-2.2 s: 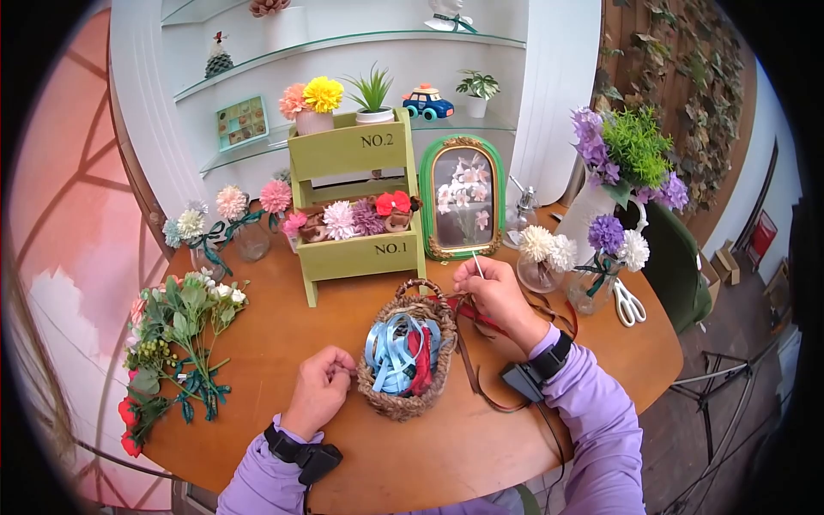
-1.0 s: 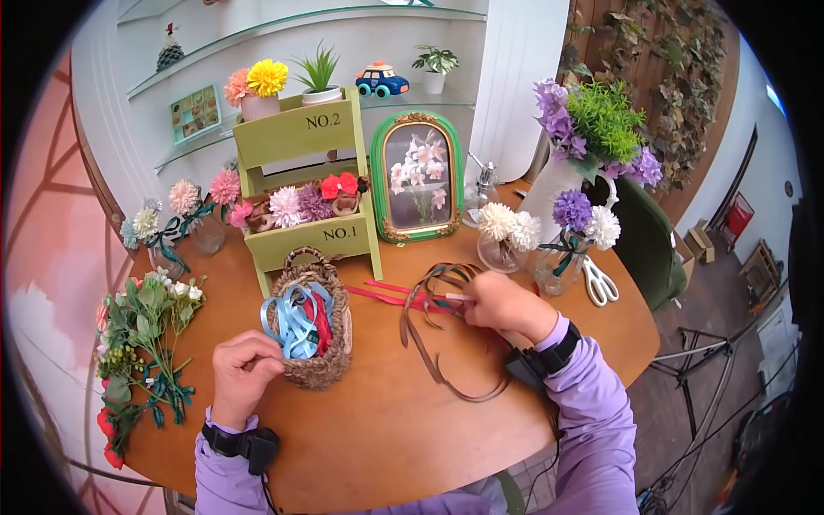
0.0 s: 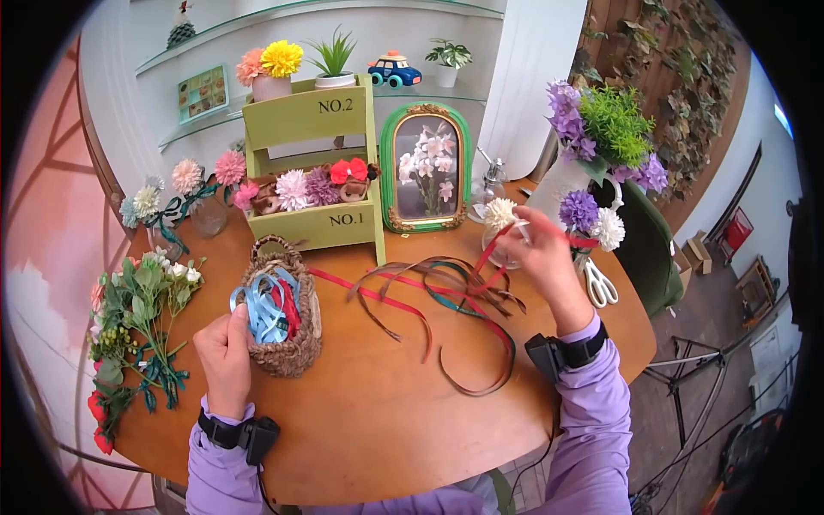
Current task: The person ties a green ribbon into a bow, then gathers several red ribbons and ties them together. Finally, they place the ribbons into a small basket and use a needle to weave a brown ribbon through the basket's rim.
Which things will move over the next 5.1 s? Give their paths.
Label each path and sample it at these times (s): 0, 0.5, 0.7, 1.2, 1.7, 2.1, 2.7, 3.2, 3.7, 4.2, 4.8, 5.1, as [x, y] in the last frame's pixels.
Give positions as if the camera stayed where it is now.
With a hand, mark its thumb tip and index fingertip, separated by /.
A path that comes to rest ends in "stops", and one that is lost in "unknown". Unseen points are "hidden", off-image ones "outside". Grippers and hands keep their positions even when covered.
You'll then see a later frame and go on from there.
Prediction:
small woven basket of ribbons: [281, 317] [289, 318] [315, 330] [324, 332] [362, 367] [362, 367] [362, 367] [356, 332] [342, 319] stops
green ribbon with lettering: [448, 303] [481, 266] [495, 262] [432, 336] [360, 356] [396, 316] [362, 355] [379, 317] [398, 376] [438, 360] [444, 336] [457, 300]
red ribbon: [496, 251] [439, 294] stops
thin white needle: [518, 225] [504, 243] [548, 212] [484, 279] [435, 317] [468, 260] [406, 341] [425, 302] [414, 335] [437, 317] [445, 294] [470, 245]
left hand: [239, 308]/[244, 345] [246, 311]/[249, 347] [258, 317]/[264, 352] [248, 327]/[245, 324] [322, 378]/[331, 394] [293, 370]/[307, 379] [335, 378]/[338, 373] [327, 375]/[335, 364] [317, 358]/[312, 361] [312, 351]/[308, 352] [310, 347]/[310, 347] [298, 344]/[301, 343]
right hand: [509, 229]/[510, 224] [488, 263]/[490, 263] [526, 225]/[519, 225] [446, 295]/[457, 297] [402, 323]/[409, 312] [461, 276]/[466, 273] [384, 349]/[386, 341] [397, 311]/[396, 318] [415, 365]/[415, 370] [445, 347]/[442, 346] [445, 326]/[446, 317] [463, 269]/[462, 264]

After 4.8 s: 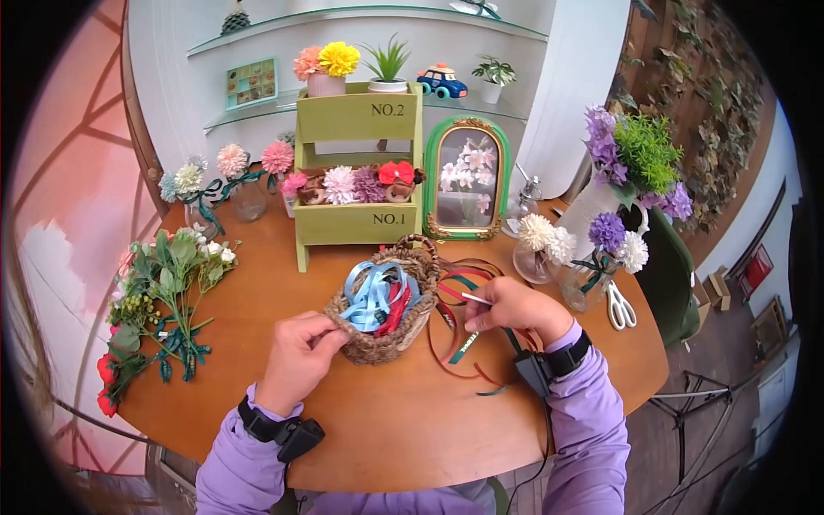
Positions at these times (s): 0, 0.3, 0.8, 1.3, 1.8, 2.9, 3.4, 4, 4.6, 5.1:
small woven basket of ribbons: [384, 306] [383, 306] [383, 302] [382, 301] [382, 302] [379, 303] [371, 304] [376, 303] [361, 310] [351, 321]
green ribbon with lettering: [470, 340] [487, 308] stops
brown ribbon: [474, 268] [497, 275] [490, 269] [501, 253] [515, 241] [525, 260] [509, 233] [590, 243] [361, 260] [284, 272]
thin white needle: [476, 299] [504, 256] [489, 257] [504, 238] [533, 226] [525, 237] [516, 228] [488, 233] [432, 245] [362, 264]
left hand: [344, 334]/[344, 334] [333, 330]/[335, 330] [326, 323]/[332, 318] [327, 321]/[330, 317] [329, 321]/[330, 318] [327, 321]/[330, 320] [319, 313]/[316, 313] [315, 319]/[326, 321] [321, 320]/[331, 317] [324, 326]/[346, 313]
right hand: [473, 329]/[475, 321] [494, 278]/[494, 273] [488, 272]/[490, 268] [484, 257]/[493, 262] [508, 240]/[510, 244] [518, 256]/[515, 250] [503, 242]/[505, 239] [609, 191]/[600, 187] [405, 245]/[401, 251] [351, 262]/[344, 267]

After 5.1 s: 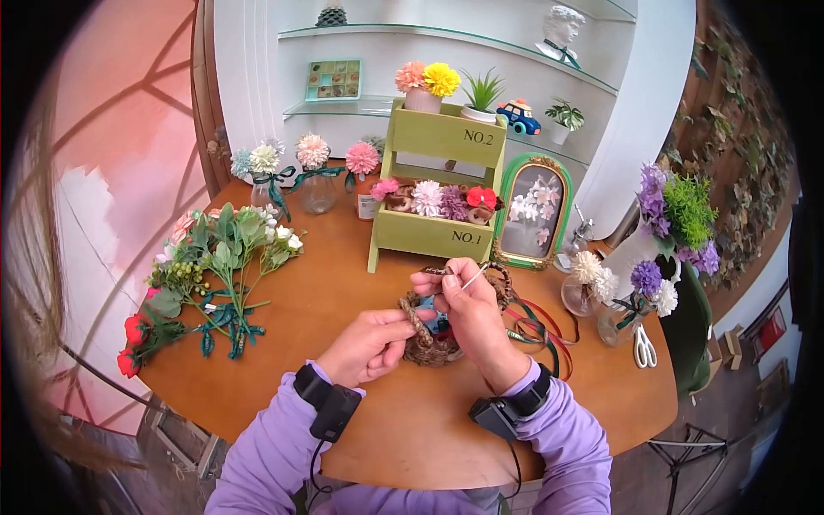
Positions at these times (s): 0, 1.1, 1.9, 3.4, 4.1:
small woven basket of ribbons: [438, 324] [435, 321] [437, 321] [451, 315] [457, 314]
brown ribbon: [436, 272] [418, 277] [429, 286] [439, 299] [519, 350]
thin white needle: [474, 276] [443, 277] [457, 293] [550, 334] [550, 334]
left hand: [409, 325]/[428, 317] [408, 321]/[425, 318] [415, 323]/[430, 314] [417, 345]/[414, 353] [417, 348]/[415, 353]
right hand: [448, 272]/[441, 275] [427, 273]/[425, 277] [440, 285]/[436, 286] [464, 319]/[462, 310] [538, 332]/[540, 337]

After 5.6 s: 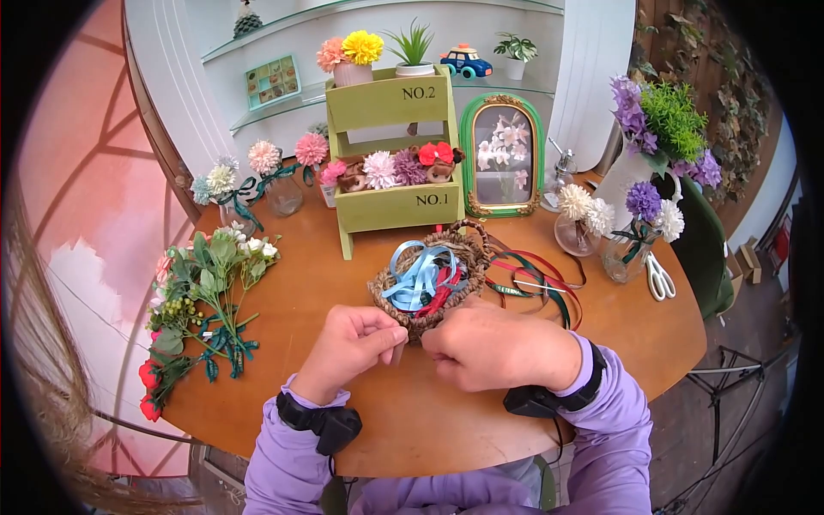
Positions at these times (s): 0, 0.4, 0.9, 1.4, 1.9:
left hand: [405, 333]/[404, 340] [402, 337]/[406, 342] [405, 322]/[388, 329] [407, 318]/[398, 298] [409, 311]/[399, 305]

